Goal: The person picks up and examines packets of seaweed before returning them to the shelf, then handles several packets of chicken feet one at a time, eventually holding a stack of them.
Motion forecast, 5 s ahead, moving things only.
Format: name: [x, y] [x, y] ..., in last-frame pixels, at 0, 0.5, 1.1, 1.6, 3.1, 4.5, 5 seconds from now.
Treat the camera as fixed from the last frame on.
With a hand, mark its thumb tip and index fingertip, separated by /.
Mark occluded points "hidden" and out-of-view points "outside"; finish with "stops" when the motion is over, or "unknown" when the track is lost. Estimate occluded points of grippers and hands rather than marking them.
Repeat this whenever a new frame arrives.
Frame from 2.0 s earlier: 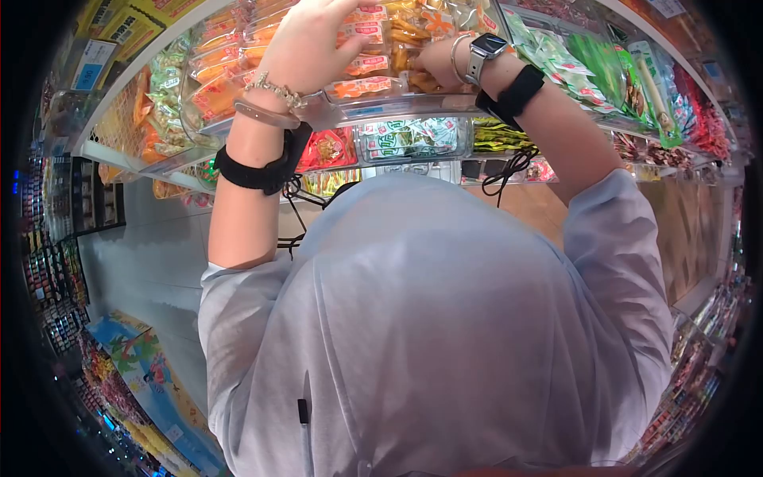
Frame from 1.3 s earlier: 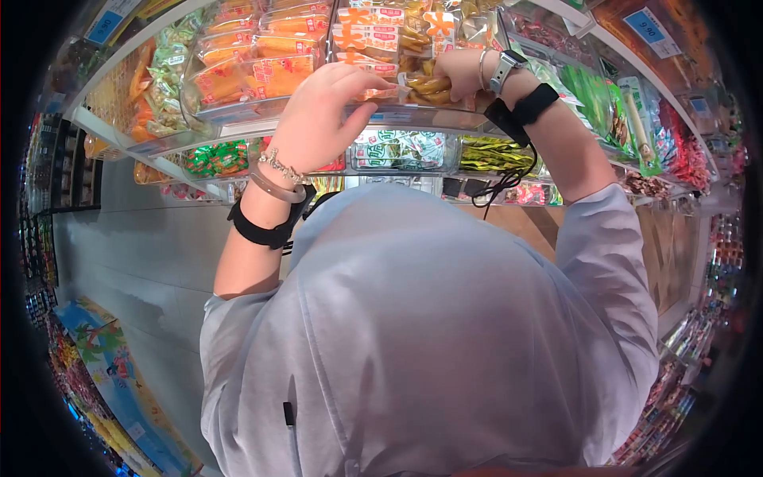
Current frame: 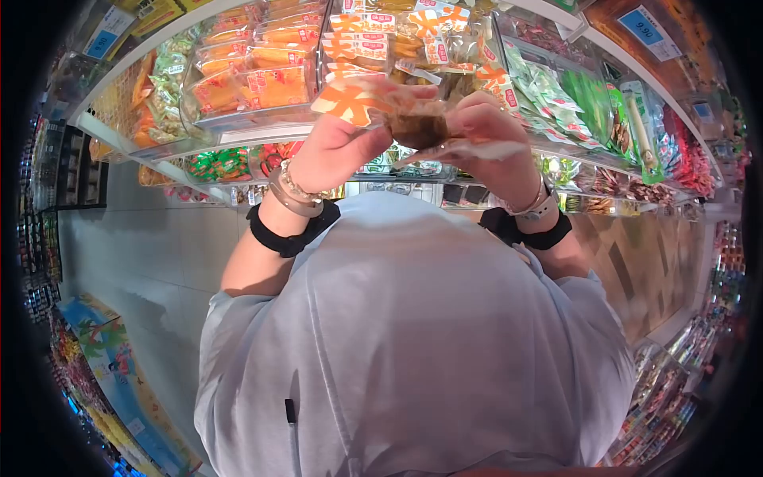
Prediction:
clear packet of brown chicken feet: [459, 150] [466, 177] [524, 168] [540, 166] [455, 120] [419, 99] [421, 92]
chicken feet packet with orange and white label: [399, 117] [395, 106] [508, 151] [525, 144] hidden hidden hidden
packet of yellow-green chicken feet: hidden [468, 89] [468, 89] [480, 93] [370, 148] [282, 37] [277, 32]
left hand: [396, 137]/[416, 100] [394, 130]/[398, 104] [504, 165]/[505, 149] [485, 117]/[474, 85] [368, 123]/[365, 93] outside [411, 116]/[426, 90]
right hand: [444, 155]/[448, 126] [479, 183]/[478, 169] [517, 193]/[512, 166] [539, 185]/[534, 161] [450, 151]/[430, 129] [424, 96]/[420, 84] [441, 104]/[434, 87]

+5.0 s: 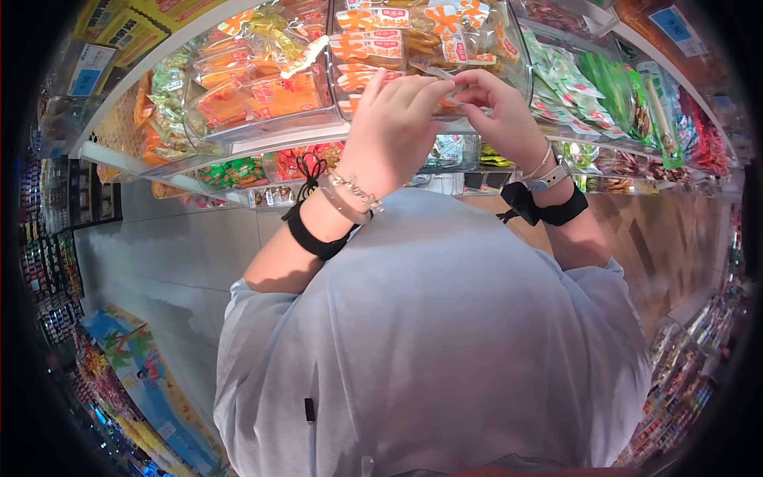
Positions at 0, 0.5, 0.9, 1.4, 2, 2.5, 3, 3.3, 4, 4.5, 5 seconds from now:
clear packet of brown chicken feet: [429, 30] [439, 23] [467, 64] [449, 86] [439, 98] hidden hidden hidden hidden hidden hidden
clear packet of golden chicken feet: hidden hidden [431, 38] [431, 38] [445, 31] [437, 85] [438, 93] [449, 102] [445, 105] hidden hidden
clear packet of golden chicken feet: hidden hidden hidden hidden hidden [448, 46] [448, 46] [445, 44] [490, 55] [455, 80] [457, 76]
left hand: [435, 121]/[450, 93] [436, 105]/[437, 103] [428, 113]/[430, 107] [428, 106]/[436, 98] [427, 106]/[433, 105] [429, 106]/[428, 99] [419, 91]/[426, 78] [431, 104]/[431, 94] [428, 115]/[435, 98] [442, 98]/[446, 48] [434, 103]/[439, 87]
right hand: [464, 103]/[455, 85] [462, 31]/[471, 30] [524, 64]/[525, 61] [441, 98]/[442, 96] [474, 37]/[478, 38] [464, 105]/[464, 103] [458, 95]/[455, 87] [464, 41]/[463, 10] [505, 53]/[480, 44] [433, 54]/[429, 75] [480, 9]/outside

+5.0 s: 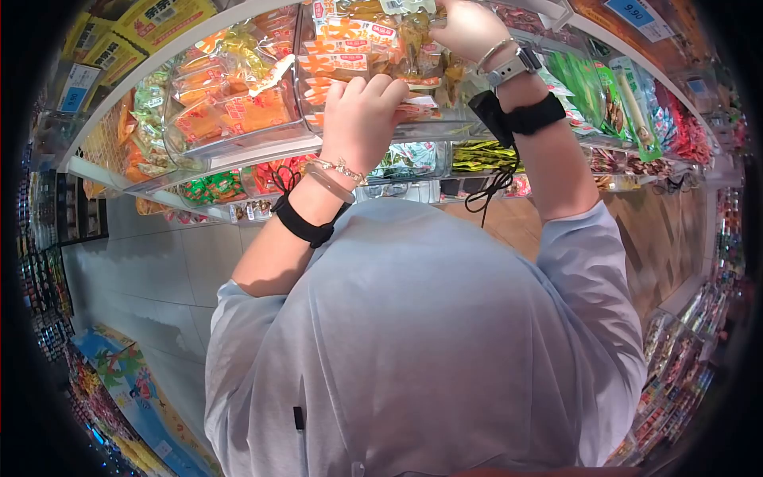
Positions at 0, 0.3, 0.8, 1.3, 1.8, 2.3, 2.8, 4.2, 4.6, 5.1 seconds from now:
packet of yellow-green chicken feet: [451, 60] [448, 47] [498, 45] [393, 14] [287, 9] [283, 24] stops
greenish chicken feet packet with white label: [415, 26] [415, 26] [415, 26] [415, 26] [415, 26] [415, 26] [428, 20] [456, 36] [448, 59] [468, 70]
stack of orange chicken feet packets: [343, 67] [342, 67] [340, 67] [333, 73] [326, 69] [331, 73] [336, 72] stops
right hand: [441, 17]/[442, 1] [465, 42]/[461, 14] [547, 61]/[539, 53] outside outside outside [405, 27]/[433, 6] [445, 25]/[458, 20] [445, 52]/[443, 21] [461, 64]/[481, 13]

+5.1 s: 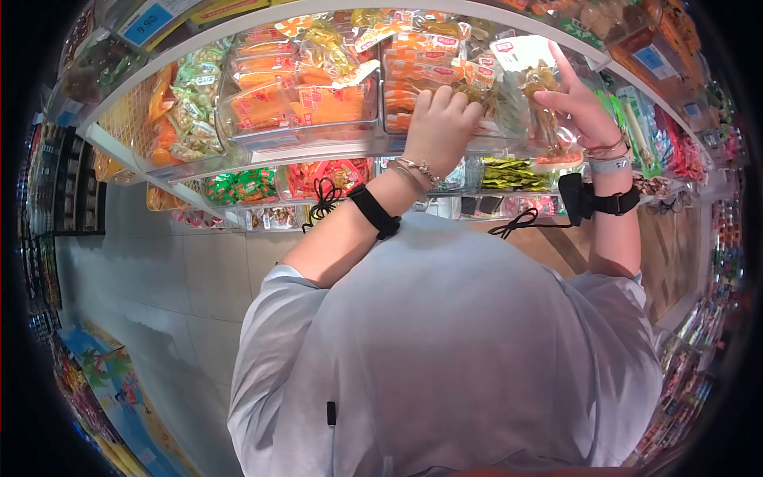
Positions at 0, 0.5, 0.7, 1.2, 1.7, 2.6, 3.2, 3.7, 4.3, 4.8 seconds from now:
greenish chicken feet packet with white label: [536, 95] [563, 99] [555, 105] hidden hidden hidden hidden hidden hidden hidden
bunch of greenish chicken feet packets: hidden hidden hidden [512, 61] [473, 63] [558, 103] [568, 107] [580, 91] stops
clear packet of golden chicken feet: hidden [475, 38] [475, 38] [475, 38] [475, 38] [475, 38] [475, 38] [484, 48] [508, 60] [504, 110]
stack of orange chicken feet packets: [417, 76] [437, 69] [435, 73] [437, 73] [435, 72] [437, 71] [433, 72] [428, 75] [426, 75] [453, 70]
left hand: [463, 126]/[470, 114] [470, 126]/[474, 120] [468, 125]/[478, 120] [466, 127]/[477, 120] [466, 126]/[474, 122] [470, 124]/[474, 121] [469, 130]/[474, 118] [471, 132]/[474, 125] [474, 133]/[474, 125] [477, 133]/[497, 96]
right hand: [540, 91]/[544, 51] [552, 83]/[562, 62] [533, 92]/[545, 70] [515, 86]/[511, 70] [471, 83]/[473, 73] [585, 109]/[581, 111] [587, 118]/[591, 132] [485, 78]/[475, 64] [502, 59]/[493, 49] [481, 114]/[462, 110]

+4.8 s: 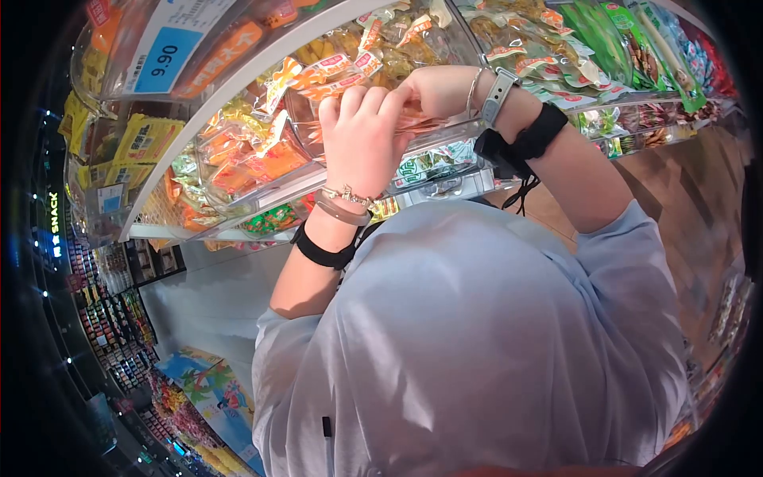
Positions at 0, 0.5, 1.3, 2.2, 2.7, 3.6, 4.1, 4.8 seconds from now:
stack of orange chicken feet packets: [340, 91] [346, 84] [353, 104] [337, 125] [335, 126] [333, 135] [326, 124] [411, 112]
left hand: [406, 141]/[406, 91] [385, 127]/[394, 101] [389, 123]/[385, 120] [399, 132]/[388, 122] [391, 126]/[391, 129] [392, 133]/[390, 127] [394, 135]/[377, 119] [395, 134]/[377, 118]
right hand: [420, 106]/[399, 110] [411, 103]/[398, 104] [416, 73]/[420, 62] [416, 47]/[400, 43] [370, 71]/[364, 63] [324, 95]/[325, 83] [330, 81]/[327, 77] [338, 41]/[349, 38]

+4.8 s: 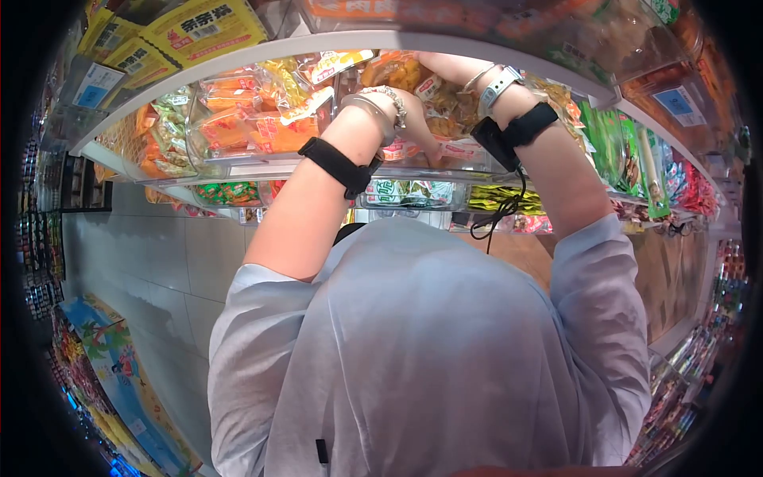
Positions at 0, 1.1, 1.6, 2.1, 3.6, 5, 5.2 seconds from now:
stack of orange chicken feet packets: [447, 145] [433, 142] [429, 145] [427, 142] [436, 150] stops
chicken feet packet with orange and white label: hidden [426, 68] [441, 68] [441, 99] [412, 107] hidden hidden
left hand: [429, 160]/[407, 136] [421, 146]/[418, 99] [411, 158]/[402, 117] [404, 153]/[405, 116] [407, 152]/[413, 140] [403, 148]/[421, 124] [397, 151]/[411, 125]
right hand: [412, 49]/[415, 51] [439, 109]/[446, 103] [441, 87]/[444, 87] [472, 104]/[476, 99] [433, 118]/[441, 101] [387, 90]/[380, 86] [383, 86]/[380, 79]

